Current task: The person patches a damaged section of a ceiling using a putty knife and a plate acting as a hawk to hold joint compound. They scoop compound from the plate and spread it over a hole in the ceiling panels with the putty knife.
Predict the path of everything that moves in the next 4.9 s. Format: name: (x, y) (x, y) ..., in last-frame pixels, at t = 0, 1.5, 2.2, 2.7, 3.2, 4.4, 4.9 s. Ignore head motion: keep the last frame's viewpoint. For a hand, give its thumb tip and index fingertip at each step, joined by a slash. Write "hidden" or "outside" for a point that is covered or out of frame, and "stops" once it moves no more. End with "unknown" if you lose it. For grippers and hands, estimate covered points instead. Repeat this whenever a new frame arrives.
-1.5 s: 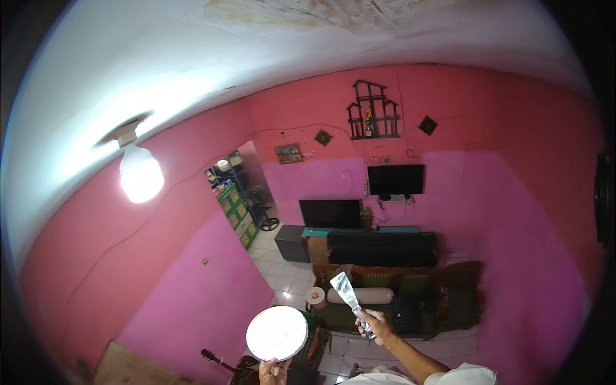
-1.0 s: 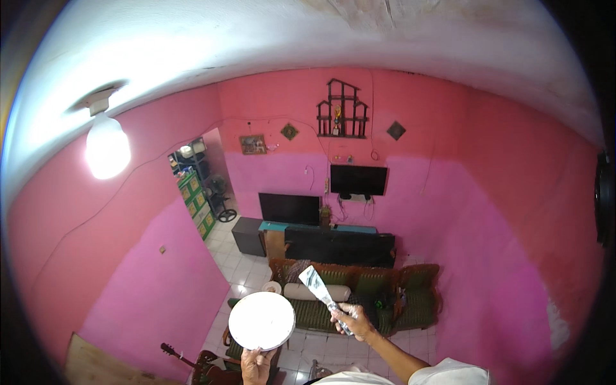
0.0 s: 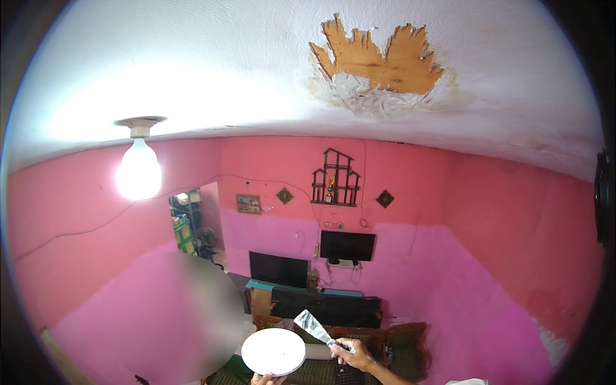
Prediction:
round white plate of joint compound: (273, 352) (261, 348) (266, 353) (265, 348) (269, 349) (300, 294) (384, 245)
metal putty knife with dark handle: (325, 338) (321, 347) (312, 352) (313, 352) (315, 357) (413, 251) (504, 191)
left hand: (272, 373)/(266, 361) (269, 367)/(263, 359) (269, 368)/(266, 362) (271, 369)/(265, 359) (269, 369)/(266, 359) (243, 285)/(272, 270) (296, 207)/(340, 211)
right hand: (333, 348)/(331, 348) (335, 350)/(330, 342) (323, 358)/(320, 349) (325, 356)/(324, 350) (330, 360)/(326, 352) (455, 288)/(464, 256) (550, 235)/(559, 203)

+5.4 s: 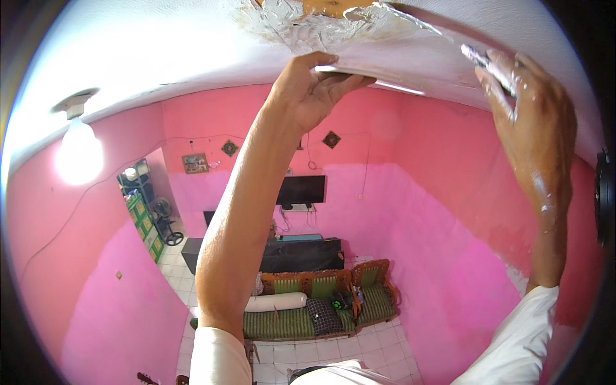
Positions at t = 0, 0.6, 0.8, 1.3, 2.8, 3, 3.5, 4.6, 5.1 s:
round white plate of joint compound: (370, 79) (299, 214) (284, 244) (278, 262) (295, 224) (295, 224) (286, 226) (261, 252) (266, 252)
metal putty knife with dark handle: (456, 44) (373, 123) (365, 93) (366, 46) (368, 237) (370, 234) (357, 248) (353, 73) (385, 89)
left hand: (328, 56)/(347, 72) (266, 225)/(274, 218) (250, 259)/(258, 250) (247, 277)/(256, 267) (283, 239)/(283, 230) (282, 242)/(282, 232) (276, 248)/(277, 240) (250, 276)/(250, 264) (255, 275)/(253, 262)
right hand: (485, 71)/(492, 52) (378, 132)/(364, 136) (365, 95)/(351, 100) (366, 36)/(352, 38) (387, 251)/(381, 234) (383, 248)/(381, 231) (367, 255)/(358, 258) (355, 76)/(341, 80) (401, 100)/(370, 96)

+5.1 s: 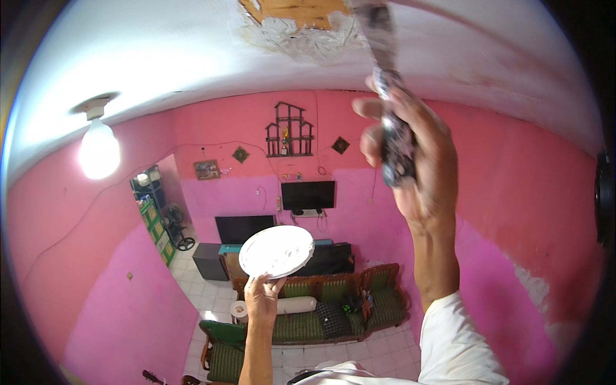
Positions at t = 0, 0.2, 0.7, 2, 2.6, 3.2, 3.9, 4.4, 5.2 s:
metal putty knife with dark handle: (388, 82) (386, 111) (375, 68) (376, 71) (369, 92) (415, 64) (375, 75) (364, 87) (395, 62)
right hand: (404, 91)/(374, 89) (396, 120)/(379, 119) (381, 67)/(370, 69) (390, 73)/(369, 79) (378, 93)/(364, 98) (434, 61)/(413, 65) (385, 77)/(371, 79) (369, 88)/(359, 92) (415, 64)/(387, 68)

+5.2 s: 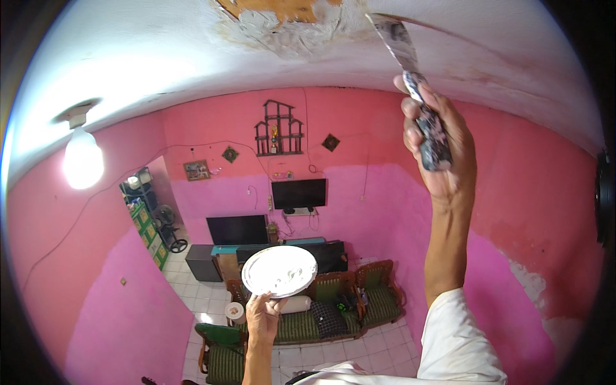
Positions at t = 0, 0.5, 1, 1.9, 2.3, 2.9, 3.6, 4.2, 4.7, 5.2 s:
round white plate of joint compound: (279, 271) (279, 272) (270, 269) (264, 270) (262, 271) (264, 272) (264, 270) (275, 274) (267, 262) (242, 133)
metal putty knife with dark handle: (414, 81) (371, 247) (336, 239) (336, 257) (321, 276) (311, 271) (310, 289) (306, 286) (308, 277) (332, 87)
left hand: (267, 293)/(269, 283) (271, 296)/(266, 284) (267, 300)/(260, 290) (271, 296)/(259, 286) (270, 295)/(259, 285) (271, 297)/(261, 287) (272, 297)/(265, 286) (266, 302)/(265, 288) (241, 284)/(250, 273) (164, 139)/(196, 131)
right hand: (437, 86)/(404, 85) (376, 256)/(367, 255) (342, 250)/(334, 248) (347, 264)/(344, 255) (334, 282)/(330, 277) (324, 280)/(321, 268) (323, 293)/(319, 289) (317, 295)/(316, 280) (326, 289)/(329, 271) (377, 108)/(369, 80)

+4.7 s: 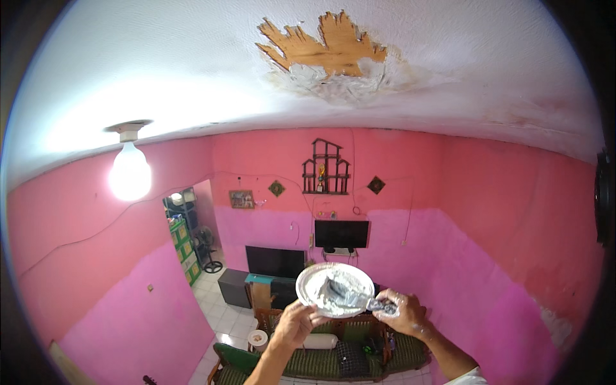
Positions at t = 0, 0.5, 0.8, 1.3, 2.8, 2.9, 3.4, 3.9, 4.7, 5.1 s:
round white plate of joint compound: (335, 290) (350, 210) (372, 145) (377, 122) (396, 150) (391, 156) (355, 226) (358, 226) (340, 226) (347, 231)
metal putty knife with dark handle: (364, 302) (403, 193) (443, 93) (484, 95) (461, 119) (458, 120) (420, 195) (405, 154) (409, 196) (393, 153)
left hand: (313, 304)/(320, 297) (299, 206)/(316, 202) (297, 125)/(334, 142) (309, 98)/(344, 120) (346, 131)/(369, 146) (341, 137)/(362, 151) (324, 228)/(333, 223) (328, 221)/(337, 217) (306, 223)/(317, 215) (311, 221)/(318, 219)
right hand: (376, 312)/(379, 299) (424, 208)/(421, 188) (472, 116)/(469, 96) (504, 121)/(506, 101) (483, 136)/(488, 120) (476, 140)/(483, 126) (422, 209)/(416, 212) (409, 160)/(393, 163) (419, 215)/(385, 215) (391, 158)/(374, 162)

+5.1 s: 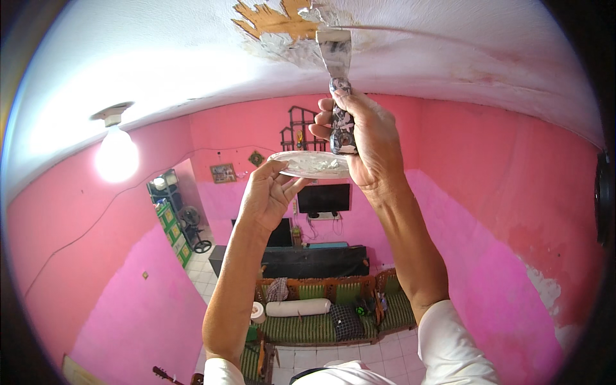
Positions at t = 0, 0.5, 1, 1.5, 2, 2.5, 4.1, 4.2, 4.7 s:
round white plate of joint compound: (316, 165) (309, 166) (296, 168) (308, 178) (337, 163) (346, 158) (319, 177) stops
metal putty knife with dark handle: (340, 86) (316, 79) (340, 114) (366, 69) (407, 92) (378, 79) (380, 88) (380, 89) (347, 88)
left hand: (282, 158)/(289, 157) (272, 157)/(286, 157) (262, 160)/(276, 160) (270, 173)/(283, 172) (303, 154)/(310, 155) (314, 149)/(322, 151) (289, 173)/(298, 173) stops
right hand: (338, 89)/(326, 95) (308, 87)/(288, 97) (348, 129)/(326, 133) (374, 62)/(360, 62) (436, 100)/(402, 98) (382, 79)/(366, 83) (383, 87)/(375, 91) (384, 87)/(376, 91) (353, 88)/(339, 94)

